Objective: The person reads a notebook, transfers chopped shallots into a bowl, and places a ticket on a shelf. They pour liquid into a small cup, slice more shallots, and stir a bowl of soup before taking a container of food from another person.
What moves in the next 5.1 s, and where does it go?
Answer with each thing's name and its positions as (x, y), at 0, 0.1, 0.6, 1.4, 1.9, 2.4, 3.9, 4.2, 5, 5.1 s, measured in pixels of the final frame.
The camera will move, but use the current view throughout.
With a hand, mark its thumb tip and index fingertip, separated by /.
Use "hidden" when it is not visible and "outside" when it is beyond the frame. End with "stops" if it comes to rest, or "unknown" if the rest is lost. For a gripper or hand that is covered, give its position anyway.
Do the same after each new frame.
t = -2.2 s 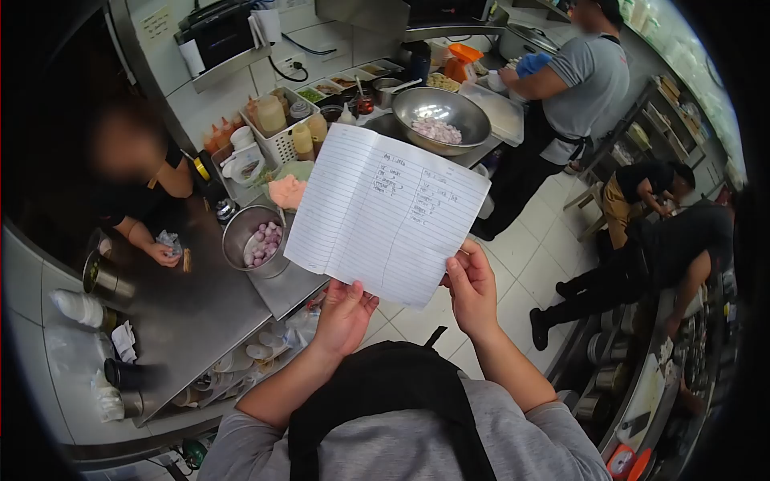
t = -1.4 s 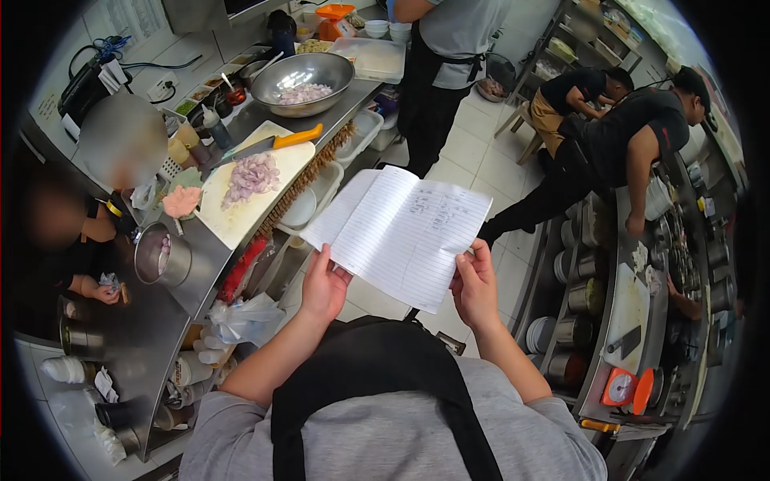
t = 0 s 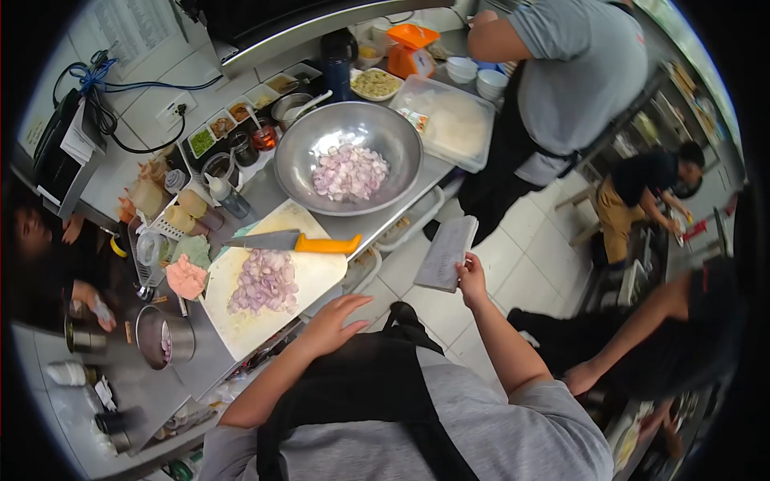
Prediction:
lined paper notebook: (446, 254) (449, 225) hidden hidden hidden hidden hidden hidden hidden hidden
large steel mixing bowl: (349, 158) (349, 158) (349, 158) (349, 158) (349, 158) (349, 158) (349, 158) (349, 158) (429, 346) (405, 364)
left hand: (366, 324)/(369, 298) (349, 317)/(347, 296) (352, 401)/(339, 398) (306, 395)/(293, 387) (285, 294)/(263, 266) (254, 320)/(229, 293) (242, 338)/(234, 325) (242, 337)/(235, 325) (253, 250)/(251, 236) (256, 249)/(257, 238)
right hand: (454, 259)/(458, 251) (460, 232)/(461, 223) (441, 167)/(436, 169) (455, 178)/(454, 178) (318, 261)/(303, 238) (321, 257)/(308, 239) (407, 210)/(398, 217) (400, 182)/(395, 193) (484, 398)/(477, 386) (453, 408)/(447, 399)

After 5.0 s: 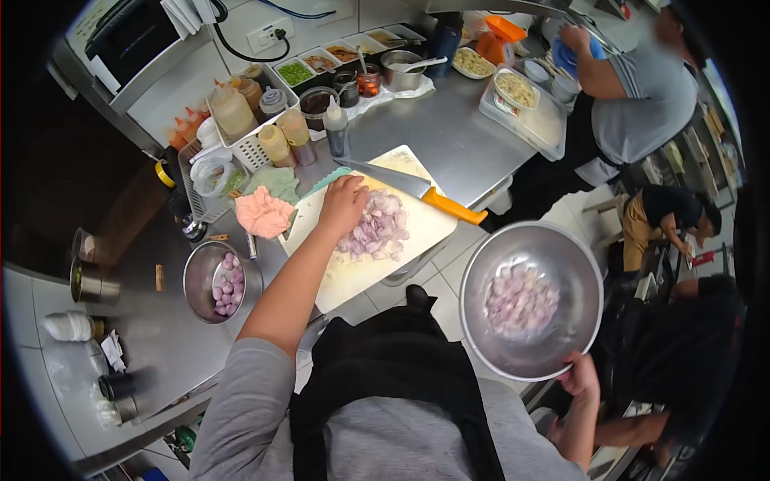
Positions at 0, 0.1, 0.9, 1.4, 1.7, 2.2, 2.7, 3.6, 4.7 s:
large steel mixing bowl: (532, 301) (503, 319) (431, 290) stops
pile of chopped shallots: (375, 226) (376, 226) (365, 239) (387, 246) (407, 282) hidden hidden hidden hidden
left hand: (365, 189)/(360, 176) (369, 189)/(366, 178) (436, 270)/(430, 252) (388, 224)/(375, 217) (435, 275)/(431, 260) (391, 260)/(383, 243) (372, 228)/(370, 222) (441, 274)/(442, 271) (391, 279)/(395, 267)
right hand: (566, 352)/(557, 343) (534, 365)/(526, 358) (464, 327)/(455, 321) stops

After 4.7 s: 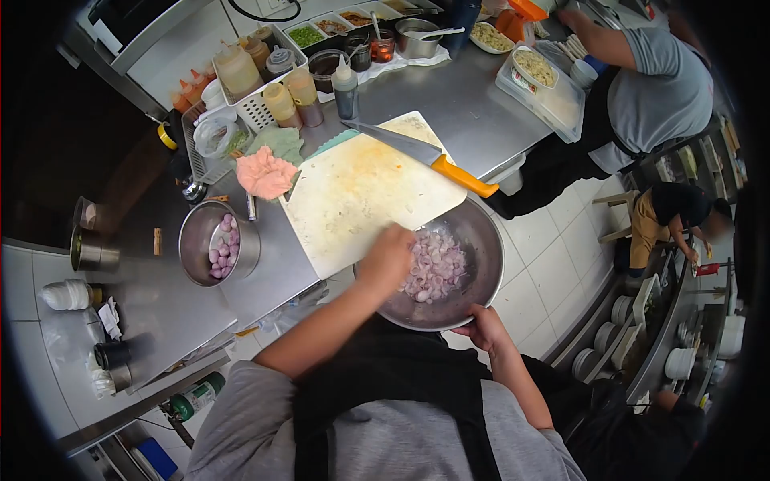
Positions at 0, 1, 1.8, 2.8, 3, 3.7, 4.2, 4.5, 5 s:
large steel mixing bowl: (431, 262) (512, 292) (470, 89) stops
left hand: (394, 247)/(399, 234) (419, 290)/(440, 282) (370, 230)/(379, 205) (188, 280)/(183, 259) unknown
right hand: (466, 305)/(457, 298) (517, 346)/(509, 337) (521, 125)/(498, 132) (405, 235)/(400, 215) (394, 248)/(387, 231) (328, 236)/(319, 226) (285, 333)/(279, 328) (248, 325)/(245, 320) (201, 313)/(202, 308)

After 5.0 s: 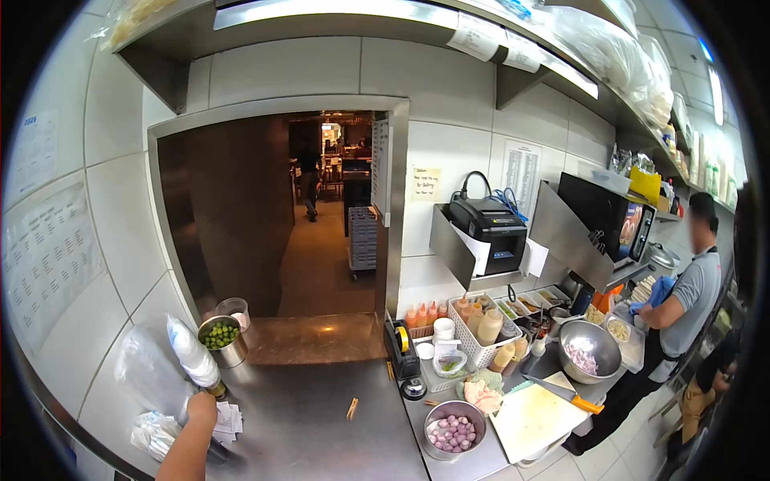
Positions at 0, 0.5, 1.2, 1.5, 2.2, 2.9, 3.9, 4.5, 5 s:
wooden clothespin: (353, 409) (353, 409) (353, 409) (353, 409) (353, 409) (353, 409) (387, 386) hidden hidden
small white sauce cup: hidden hidden hidden hidden hidden (449, 327) (444, 322) (443, 364) (386, 413)
left hand: (208, 399)/(208, 400) (231, 409)/(228, 407) outside outside outside (399, 477)/(402, 473) (394, 390)/(391, 379) (434, 375)/(425, 358) (396, 417)/(378, 403)
right hand: (441, 467)/(437, 466) (449, 470)/(445, 469) (531, 470)/(526, 471) (546, 477)/(541, 478) outside (481, 474)/(482, 475) (445, 323)/(445, 322) (455, 371)/(449, 365) (481, 323)/(504, 301)

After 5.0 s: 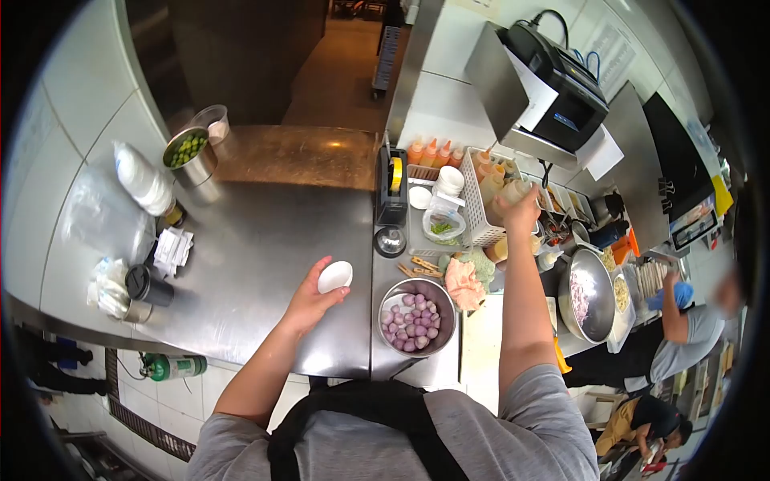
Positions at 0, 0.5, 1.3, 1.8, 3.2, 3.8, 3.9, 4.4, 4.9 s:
orange-handled chef's knife: (558, 349) (558, 349) (558, 349) (558, 349) (558, 349) (558, 349) (558, 349) (556, 336) (551, 370)
small white sauce cup: (334, 278) (311, 293) (322, 281) (346, 259) (346, 217) stops
large squeeze bottle of brown sauce: (511, 200) (568, 222) (427, 251) (414, 267) (511, 203) stops
left hand: (347, 286)/(334, 256) (326, 312)/(300, 264) (331, 299)/(316, 253) (353, 276)/(342, 233) (400, 303)/(411, 285) (490, 357)/(497, 349) (455, 331)/(458, 317) (422, 324)/(423, 308) (478, 314)/(475, 300)
right hand: (498, 195)/(536, 183) (537, 225)/(580, 210) (424, 258)/(409, 240) (425, 294)/(437, 248) (426, 454)/(439, 452) (548, 448)/(554, 435) (567, 440)/(570, 428) (556, 355)/(560, 340) (552, 383)/(552, 376)

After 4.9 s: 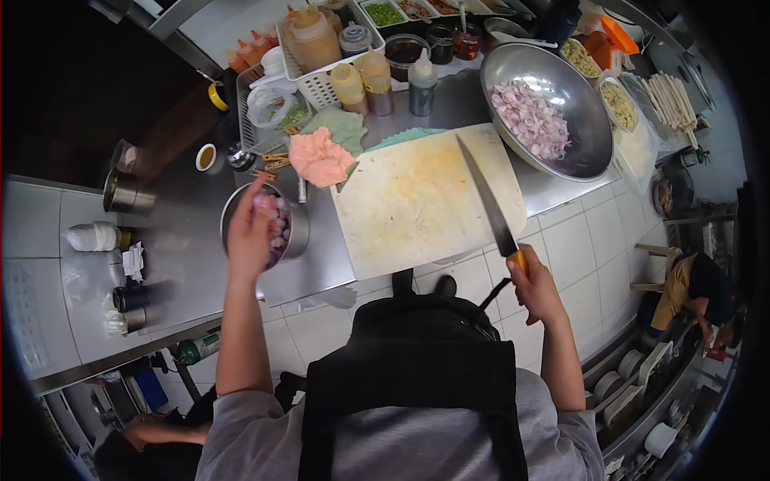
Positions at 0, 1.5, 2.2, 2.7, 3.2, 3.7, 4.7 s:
orange-handled chef's knife: (505, 238) (506, 200) (502, 195) (502, 195) (502, 195) (502, 195) (496, 244)
whole peeled shallot: (262, 203) (447, 218) (444, 220) (444, 222) (443, 220) (443, 219) (452, 214)
left hand: (276, 197)/(276, 180) (450, 219)/(450, 208) (448, 219)/(446, 212) (449, 221)/(446, 213) (447, 221)/(445, 213) (446, 219)/(444, 211) (450, 215)/(453, 206)
right hand: (510, 260)/(513, 247) (513, 220)/(516, 195) (493, 329)/(480, 323) (498, 339)/(490, 332) (494, 310)/(483, 302) (507, 312)/(494, 292) (524, 294)/(514, 258)

